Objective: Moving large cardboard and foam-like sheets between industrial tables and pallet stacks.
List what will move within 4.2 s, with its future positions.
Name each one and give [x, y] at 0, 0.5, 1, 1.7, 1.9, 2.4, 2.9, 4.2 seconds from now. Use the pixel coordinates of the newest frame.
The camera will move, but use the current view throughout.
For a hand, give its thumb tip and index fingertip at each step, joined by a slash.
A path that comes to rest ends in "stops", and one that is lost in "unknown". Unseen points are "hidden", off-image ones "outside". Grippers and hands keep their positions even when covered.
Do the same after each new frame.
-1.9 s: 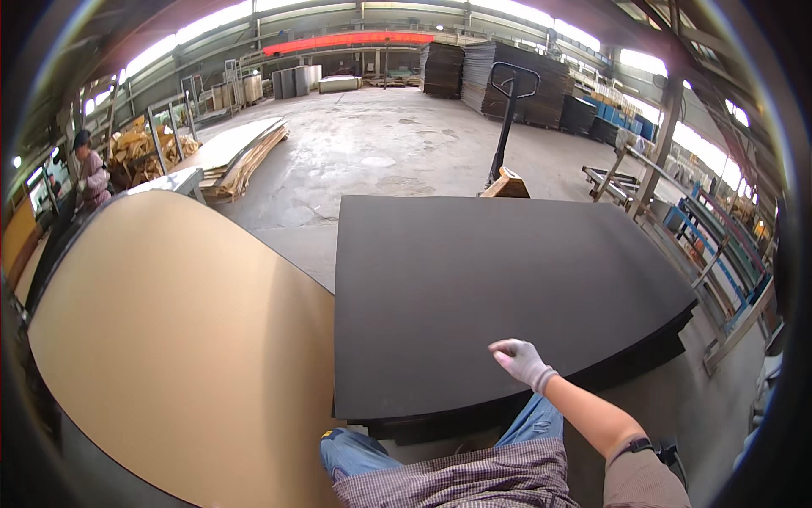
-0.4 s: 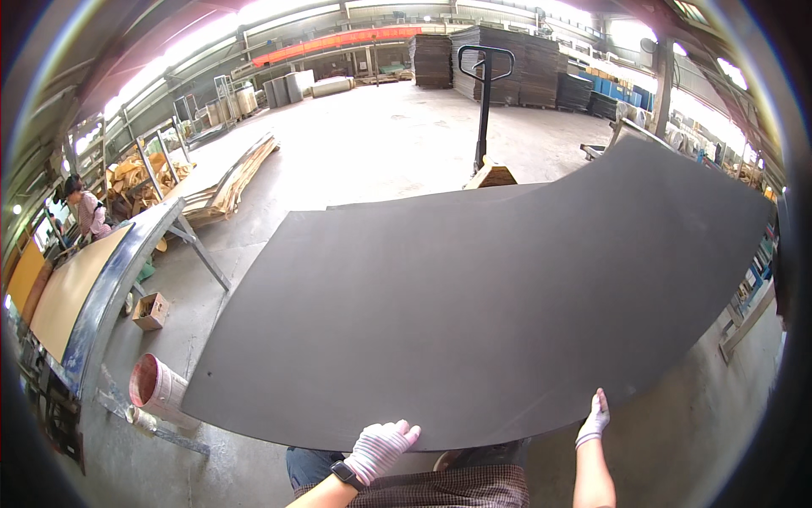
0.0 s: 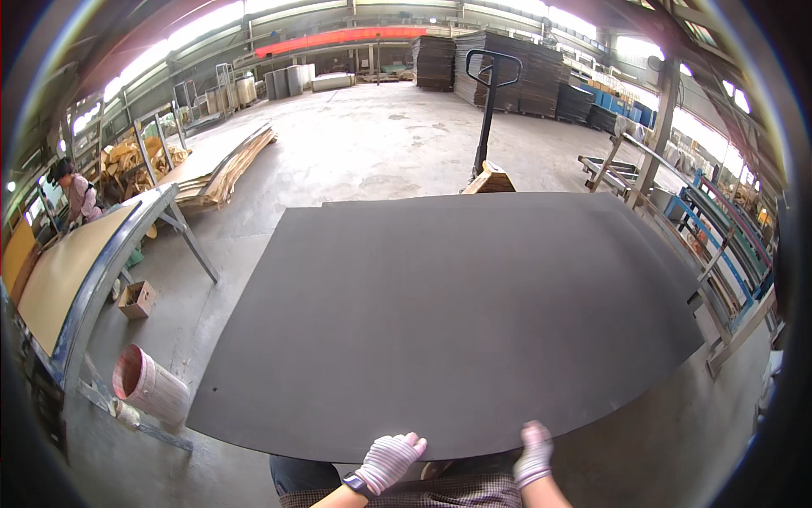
large tan and black foam sheet: [450, 317] [429, 314] [382, 333] [382, 333] [382, 333] [382, 333] [382, 333] hidden
large tan and black foam sheet: [70, 273] [70, 273] [70, 273] [120, 368] [131, 369] [134, 259] [421, 288] [453, 326]
left hand: [412, 448]/[421, 442] [367, 446]/[363, 418] [189, 440]/[211, 439] outside outside [280, 409]/[269, 380] [398, 467]/[420, 443] [372, 439]/[384, 420]
right hand: [534, 430]/[537, 423] [560, 392]/[566, 385] [592, 450]/[588, 449] [581, 380]/[587, 367] [532, 339]/[533, 324] unknown

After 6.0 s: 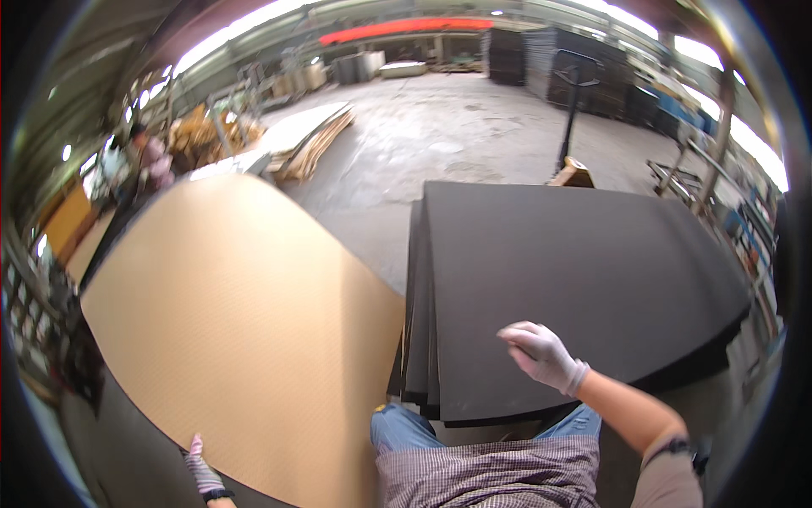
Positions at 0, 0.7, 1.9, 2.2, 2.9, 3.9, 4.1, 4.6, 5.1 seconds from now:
large tan and black foam sheet: [241, 330] [555, 151] [530, 332] [541, 326] [520, 294] [495, 291] [503, 285] [526, 256] [526, 256]
large tan and black foam sheet: hidden hidden [255, 200] [255, 200] [255, 200] [227, 285] [241, 311] [231, 308] [385, 9]
left hand: [193, 434]/[198, 424] [538, 383]/[562, 348] unknown
right hand: [513, 355]/[503, 343] [672, 121]/[669, 121] [614, 430]/[614, 429] [617, 414]/[608, 417] [551, 401]/[528, 410] [536, 387]/[522, 403] [539, 369]/[522, 394] [451, 299]/[442, 271] outside

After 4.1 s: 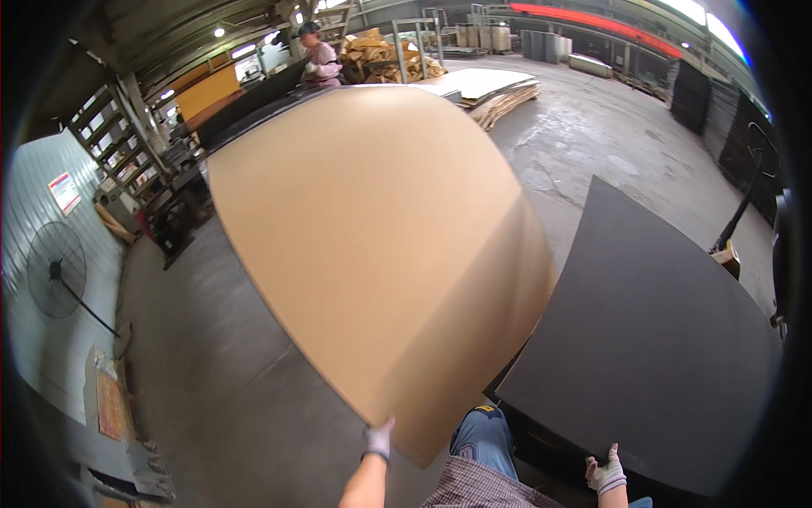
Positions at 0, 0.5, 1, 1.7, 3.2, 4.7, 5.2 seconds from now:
large tan and black foam sheet: [641, 343] [724, 356] [724, 356] hidden hidden hidden hidden
large tan and black foam sheet: [381, 241] [392, 245] [679, 15] [682, 383] [683, 358] [683, 358] hidden
large tan and black foam sheet: hidden [221, 114] [221, 114] [221, 114] [393, 190] [725, 110] [695, 377]
left hand: [393, 419]/[387, 418] [341, 336]/[339, 317] [646, 426]/[699, 387] [544, 428]/[563, 426] [320, 289]/[334, 284] [622, 458]/[664, 431] [553, 430]/[568, 425]
right hand: [621, 442]/[592, 456] [661, 367]/[662, 330] unknown

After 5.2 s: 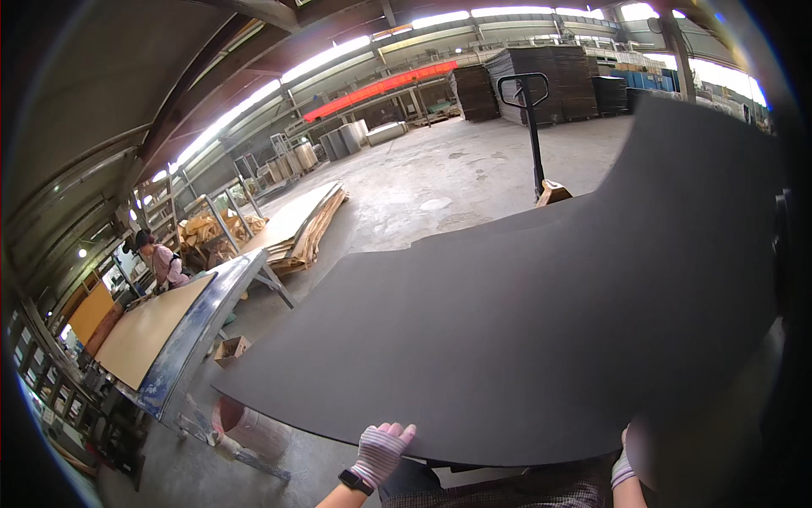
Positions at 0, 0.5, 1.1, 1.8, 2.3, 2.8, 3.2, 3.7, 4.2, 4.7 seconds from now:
large tan and black foam sheet: [520, 324] [531, 323] [559, 308] [561, 298] [568, 264] stops
large tan and black foam sheet: [146, 330] [146, 330] [146, 330] [217, 348] [252, 397] [283, 307] [420, 202] [490, 299] [526, 276] [572, 259]
left hand: [403, 443]/[411, 433] [355, 439]/[361, 432] [472, 453]/[473, 440] [220, 427]/[231, 428] outside [357, 408]/[352, 392] [447, 435]/[462, 402] [403, 389]/[419, 373] [547, 356]/[552, 348] [514, 362]/[521, 357]
right hand: [627, 431]/[631, 424] [676, 395]/[679, 386] [626, 386]/[635, 366] [611, 391]/[614, 399] [591, 376]/[593, 378] [228, 397]/[203, 358] [518, 118]/[518, 128] [640, 401]/[641, 397] [632, 340]/[626, 351] [587, 329]/[577, 350]

